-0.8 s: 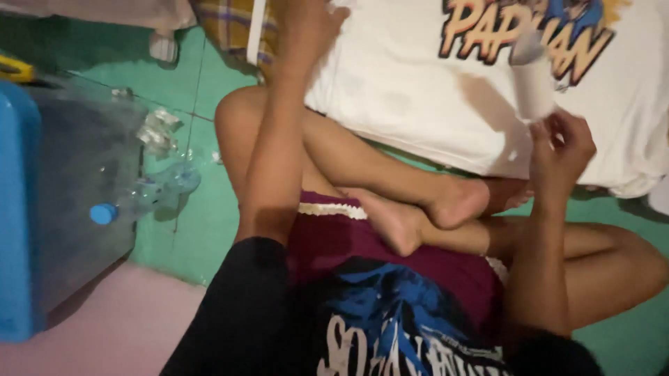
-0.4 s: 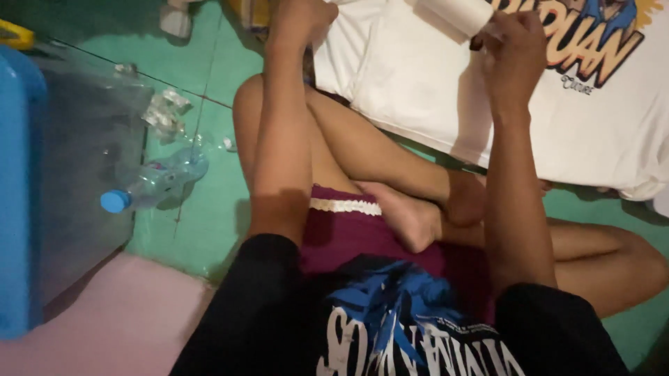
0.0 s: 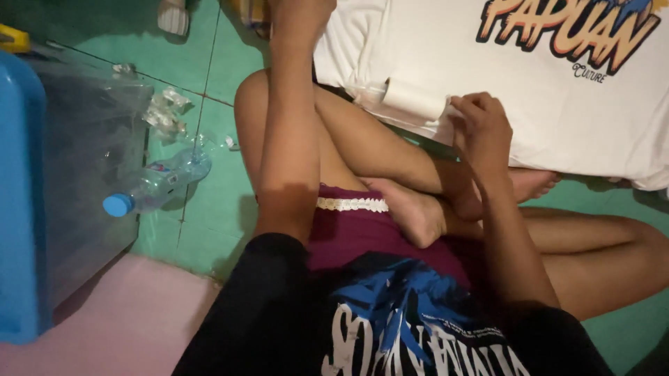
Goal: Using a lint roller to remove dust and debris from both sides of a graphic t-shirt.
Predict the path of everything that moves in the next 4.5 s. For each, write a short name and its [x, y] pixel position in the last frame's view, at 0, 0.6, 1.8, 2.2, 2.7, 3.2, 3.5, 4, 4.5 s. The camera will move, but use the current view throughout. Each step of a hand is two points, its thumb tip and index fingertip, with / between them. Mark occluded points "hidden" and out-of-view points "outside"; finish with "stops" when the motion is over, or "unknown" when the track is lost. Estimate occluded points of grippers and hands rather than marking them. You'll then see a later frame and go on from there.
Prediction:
white lint roller: [417, 99] [502, 57] [418, 59] [397, 69] [400, 78] [421, 23] [431, 23] [574, 86] [589, 75]
left hand: [351, 16]/[339, 19] [370, 39]/[371, 35] [365, 77]/[385, 10] [361, 73]/outside [363, 73]/outside [361, 74]/outside [360, 77]/outside [361, 42]/outside [428, 20]/outside
right hand: [457, 117]/[453, 107] [498, 97]/[499, 87] [461, 89]/[453, 68] [446, 106]/[440, 85] [459, 100]/[454, 82] [467, 62]/[463, 46] [470, 72]/[464, 51] [607, 130]/[615, 119] [612, 122]/[617, 102]

